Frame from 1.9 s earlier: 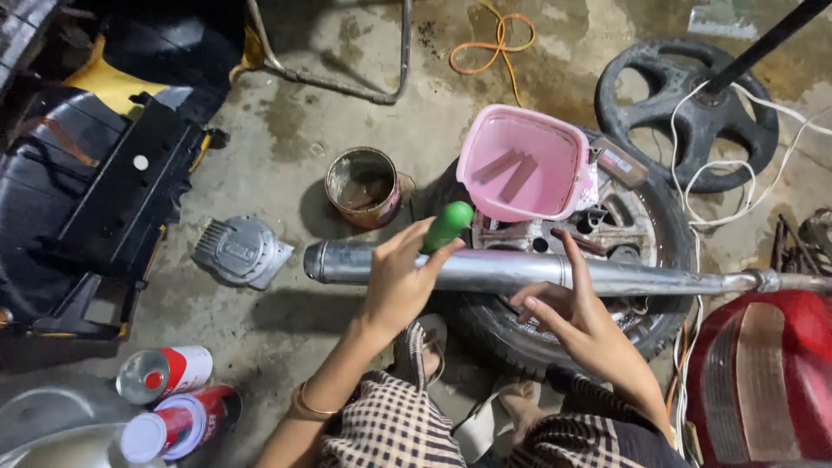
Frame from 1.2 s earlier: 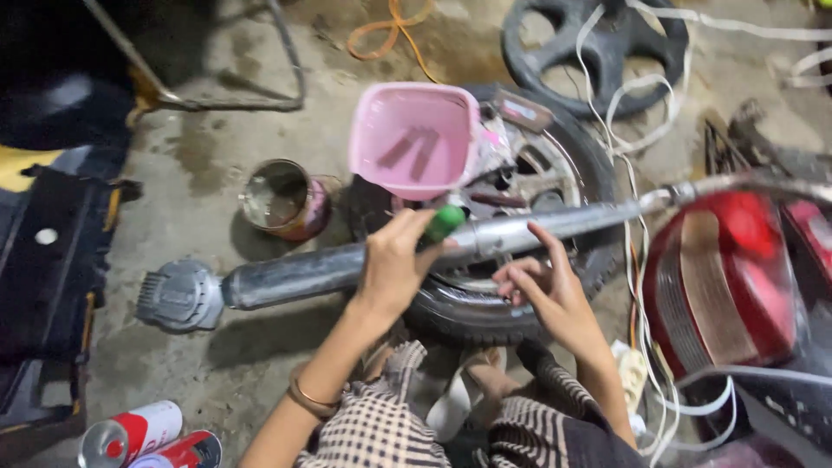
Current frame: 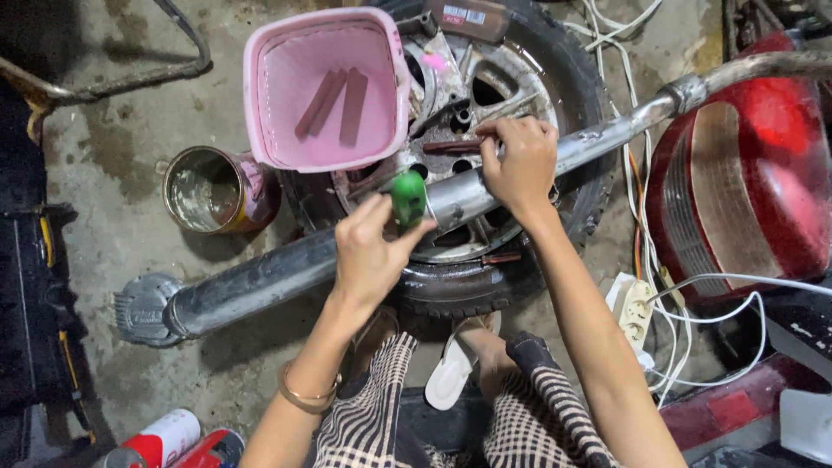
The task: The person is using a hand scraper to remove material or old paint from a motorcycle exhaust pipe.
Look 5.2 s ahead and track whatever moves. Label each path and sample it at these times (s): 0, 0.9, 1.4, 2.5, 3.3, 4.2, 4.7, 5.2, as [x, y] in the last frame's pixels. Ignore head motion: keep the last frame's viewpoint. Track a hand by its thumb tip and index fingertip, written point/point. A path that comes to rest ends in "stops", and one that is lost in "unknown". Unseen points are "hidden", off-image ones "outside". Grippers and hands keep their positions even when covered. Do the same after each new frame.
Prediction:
green-handled scraper: [410, 203] [399, 205] [399, 210] [378, 230] [374, 236] [366, 237] [364, 232] [363, 239]
left hand: [432, 222]/[409, 215] [431, 212]/[409, 208] [435, 217]/[410, 215] [409, 233]/[386, 223] [408, 233]/[383, 229] [399, 236]/[375, 227] [391, 233]/[367, 223] [398, 240]/[369, 230]

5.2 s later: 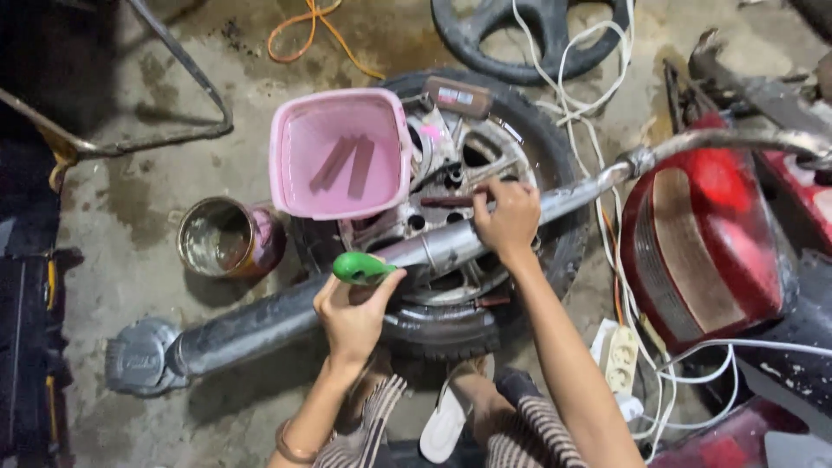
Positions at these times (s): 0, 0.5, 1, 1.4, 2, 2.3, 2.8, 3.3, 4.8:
green-handled scraper: [373, 272] [382, 274] [376, 261] [418, 284] [414, 308] [433, 284] [450, 299] [458, 300] [483, 262]
left hand: [404, 273]/[379, 264] [413, 273]/[393, 267] [410, 263]/[386, 258] [437, 293]/[422, 286] [434, 297]/[425, 281] [450, 306]/[457, 301] [458, 312]/[469, 305] [466, 328]/[479, 311] [342, 253]/[355, 244]
right hand: [481, 192]/[479, 193] [479, 192]/[475, 193] [479, 194]/[475, 195] [480, 190]/[476, 192] [477, 203]/[475, 195] [475, 260]/[467, 281] [480, 320]/[447, 327] [463, 355]/[442, 349] [496, 268]/[502, 255]

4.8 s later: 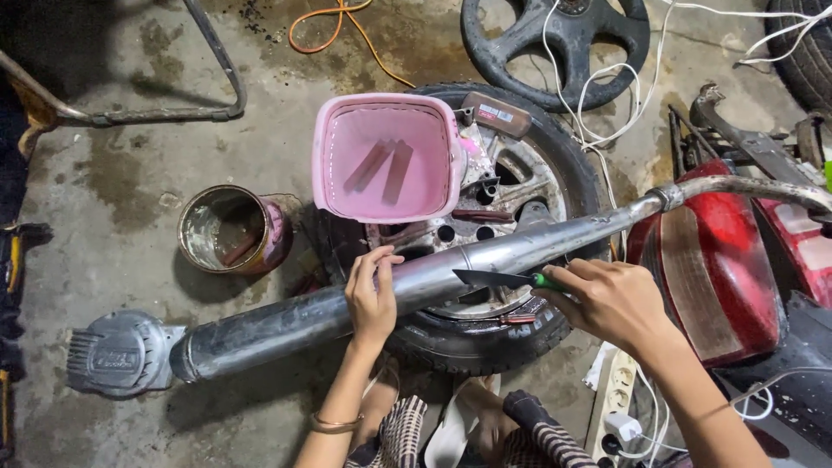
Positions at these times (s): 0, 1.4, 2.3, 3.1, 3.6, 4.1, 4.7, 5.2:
green-handled scraper: [530, 281] [529, 279] [505, 210] [537, 286] [540, 281] [526, 331] [518, 334] [521, 337]
left hand: [384, 259]/[396, 250] [385, 258]/[399, 253] [393, 264]/[386, 250] [400, 263]/[391, 247] [401, 262]/[392, 245] [445, 282]/[408, 230] [458, 302]/[426, 244] [461, 298]/[427, 243]
right hand: [545, 289]/[551, 276] [542, 283]/[557, 280] [510, 223]/[522, 211] [554, 293]/[561, 285] [556, 292]/[563, 281] [525, 344]/[532, 333] [514, 348]/[522, 338] [516, 350]/[521, 340]

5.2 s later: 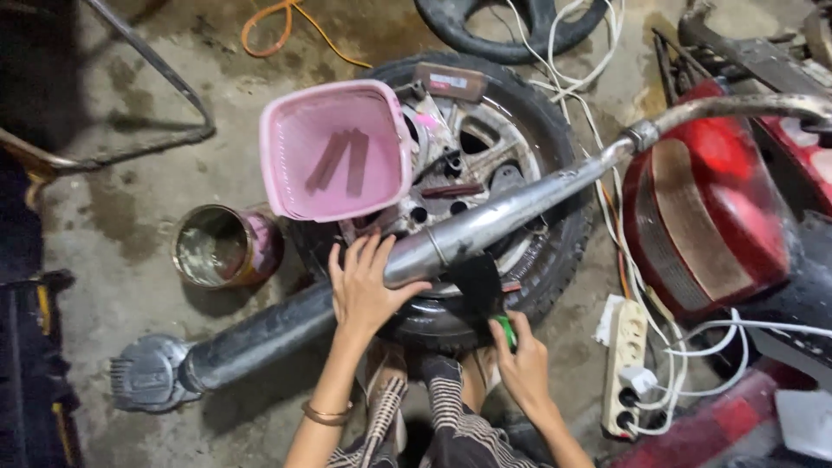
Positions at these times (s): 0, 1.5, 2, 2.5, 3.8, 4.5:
green-handled scraper: [499, 315] [503, 304] [488, 285] [478, 269] [475, 285] [466, 237]
chrome motorcycle exhaust pipe: [451, 242] [448, 241] [444, 243] [445, 246] [439, 251] [437, 253]
left hand: [431, 286]/[390, 237] [424, 279]/[385, 245] [421, 278]/[383, 246] [423, 284]/[380, 247] [335, 294]/[343, 287] [334, 295]/[349, 294]
right hand: [494, 328]/[501, 317] [502, 320]/[516, 310] [488, 299]/[510, 298] [479, 283]/[505, 287] [472, 301]/[500, 304] [459, 249]/[480, 234]

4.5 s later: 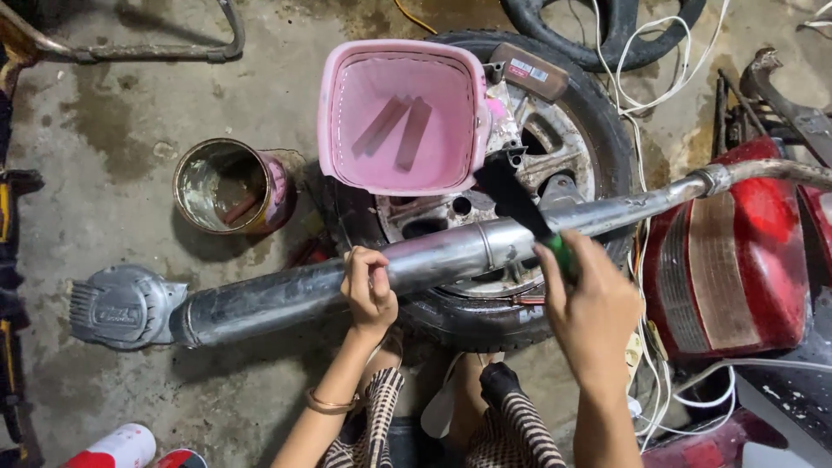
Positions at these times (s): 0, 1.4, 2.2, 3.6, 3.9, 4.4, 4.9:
green-handled scraper: [543, 234] [509, 294] [505, 279] [496, 276] [493, 271] [497, 275] [493, 292]
right hand: [533, 245]/[558, 233] [526, 341]/[514, 286] [527, 309]/[520, 268] [520, 312]/[505, 261] [517, 310]/[502, 260] [517, 312]/[505, 262] [511, 336]/[501, 280]

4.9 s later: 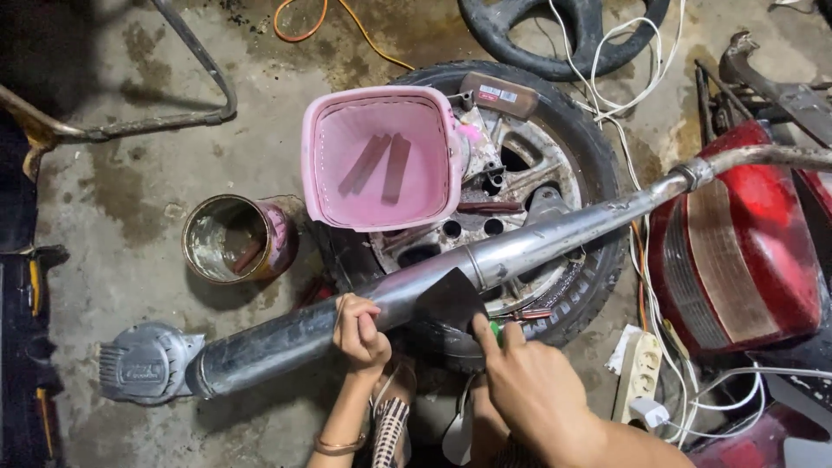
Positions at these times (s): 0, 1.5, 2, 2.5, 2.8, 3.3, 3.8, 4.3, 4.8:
green-handled scraper: [484, 320] [517, 323] [506, 295] [495, 273] [496, 269] [508, 287] [495, 275] [495, 269] [499, 255]
chrome motorcycle exhaust pipe: [487, 261] [482, 263] [480, 267] [482, 267] [479, 269] [476, 270] [473, 271] [470, 272] [475, 277]
left hand: [367, 312]/[376, 314] [373, 306]/[376, 306] [370, 307]/[378, 311] [369, 308]/[378, 311] [370, 308]/[380, 312] [364, 307]/[374, 311] [362, 307]/[373, 311] [367, 304]/[370, 304] [354, 336]/[375, 311]
right hand: [506, 362]/[491, 308] [535, 357]/[512, 315] [522, 315]/[508, 308] [512, 289]/[503, 280] [532, 288]/[504, 271] [541, 308]/[513, 294] [537, 283]/[504, 273] [547, 272]/[499, 266] [524, 267]/[494, 249]

